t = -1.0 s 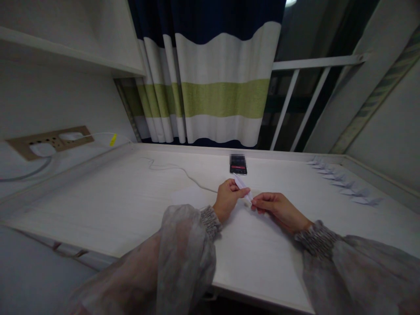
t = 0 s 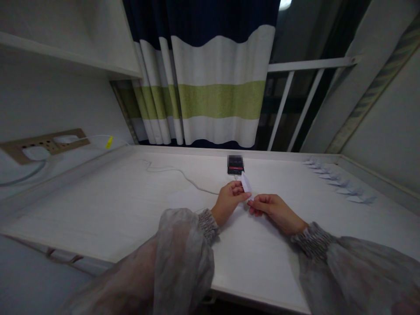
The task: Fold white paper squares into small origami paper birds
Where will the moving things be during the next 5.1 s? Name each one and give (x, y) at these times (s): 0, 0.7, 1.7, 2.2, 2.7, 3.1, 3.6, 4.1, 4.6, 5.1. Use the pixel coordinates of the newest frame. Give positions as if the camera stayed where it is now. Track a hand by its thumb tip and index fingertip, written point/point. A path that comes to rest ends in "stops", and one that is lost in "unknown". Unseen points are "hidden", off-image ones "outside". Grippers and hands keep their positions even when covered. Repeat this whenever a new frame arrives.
white origami paper bird: (247, 186) (252, 196) (255, 196) (254, 196) (254, 195) (252, 195) (254, 199) (252, 200) (253, 191) (254, 189)
left hand: (254, 194)/(246, 187) (256, 199)/(248, 193) (252, 199)/(252, 196) (256, 201)/(247, 191) (255, 199)/(241, 186) (254, 198)/(245, 188) (253, 197)/(253, 195) (254, 195)/(240, 182) (253, 194)/(245, 182) (255, 193)/(244, 184)
right hand: (247, 201)/(251, 209) (253, 198)/(256, 196) (261, 200)/(258, 202) (256, 199)/(262, 190) (255, 197)/(263, 186) (254, 197)/(256, 193) (263, 197)/(254, 198) (260, 202)/(250, 202) (257, 199)/(255, 200) (256, 194)/(260, 196)

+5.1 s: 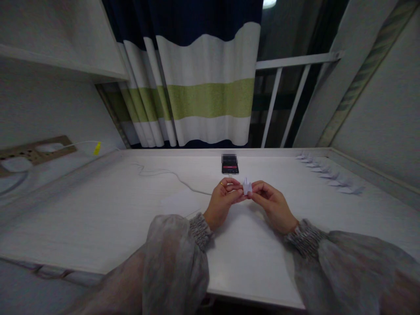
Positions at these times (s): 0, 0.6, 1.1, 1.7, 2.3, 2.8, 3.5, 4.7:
left hand: (247, 192)/(237, 184) (245, 193)/(238, 185) (247, 194)/(233, 187) (250, 196)/(235, 186) (246, 193)/(237, 184) (247, 195)/(241, 186) (248, 196)/(246, 189) (249, 196)/(247, 193)
right hand: (249, 193)/(253, 195) (244, 196)/(247, 199) (245, 197)/(250, 205) (244, 201)/(251, 207) (247, 193)/(249, 190) (248, 191)/(247, 193) (247, 193)/(249, 193) (249, 194)/(252, 195)

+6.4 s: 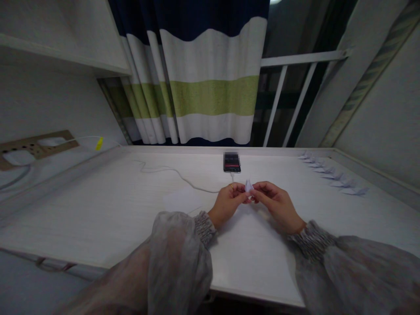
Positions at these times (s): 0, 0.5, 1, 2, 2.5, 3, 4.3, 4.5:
left hand: (255, 193)/(249, 191) (253, 194)/(248, 191) (253, 195)/(247, 190) (253, 199)/(241, 188) (253, 200)/(239, 186) (252, 195)/(233, 184) (252, 195)/(243, 186) (252, 196)/(244, 186)
right hand: (251, 191)/(251, 190) (251, 190)/(251, 190) (252, 190)/(257, 184) (250, 194)/(253, 187) (251, 193)/(254, 188) (249, 196)/(249, 200) (252, 193)/(257, 187) (252, 193)/(257, 187)

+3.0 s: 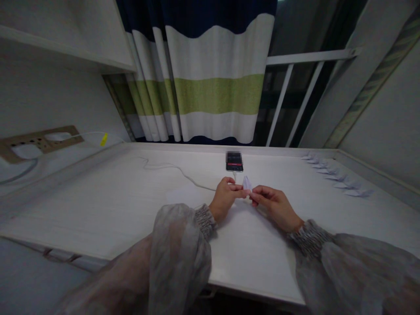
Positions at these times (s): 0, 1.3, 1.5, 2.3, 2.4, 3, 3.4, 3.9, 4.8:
left hand: (254, 193)/(234, 182) (253, 193)/(245, 185) (253, 194)/(245, 185) (253, 193)/(248, 182) (254, 193)/(249, 184) (250, 193)/(249, 190) (250, 193)/(248, 191) (251, 193)/(246, 190) (252, 193)/(236, 184)
right hand: (250, 194)/(251, 198) (254, 191)/(259, 186) (254, 191)/(258, 185) (254, 191)/(257, 186) (254, 192)/(257, 187) (255, 194)/(255, 193) (255, 192)/(253, 187) (256, 194)/(253, 196) (249, 194)/(253, 194)

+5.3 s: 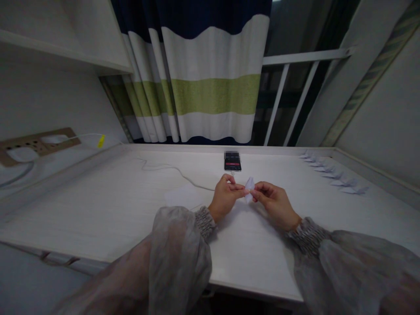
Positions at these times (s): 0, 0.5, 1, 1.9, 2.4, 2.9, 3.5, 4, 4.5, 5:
left hand: (252, 191)/(233, 183) (249, 188)/(232, 181) (251, 190)/(249, 188) (252, 192)/(242, 183) (251, 192)/(243, 186) (251, 194)/(246, 185) (251, 193)/(246, 189) (250, 193)/(249, 191) (253, 194)/(246, 190) (252, 191)/(237, 183)

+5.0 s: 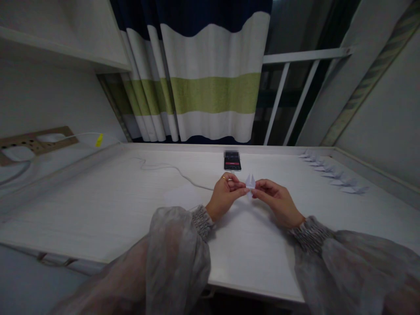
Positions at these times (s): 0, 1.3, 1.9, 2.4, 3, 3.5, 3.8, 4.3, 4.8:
white origami paper bird: (250, 185) (249, 187) (248, 187) (249, 188) (252, 203) (252, 206) (251, 205) stops
left hand: (251, 191)/(236, 183) (253, 192)/(236, 179) (252, 192)/(236, 176) (253, 190)/(237, 175) (257, 199)/(245, 183) stops

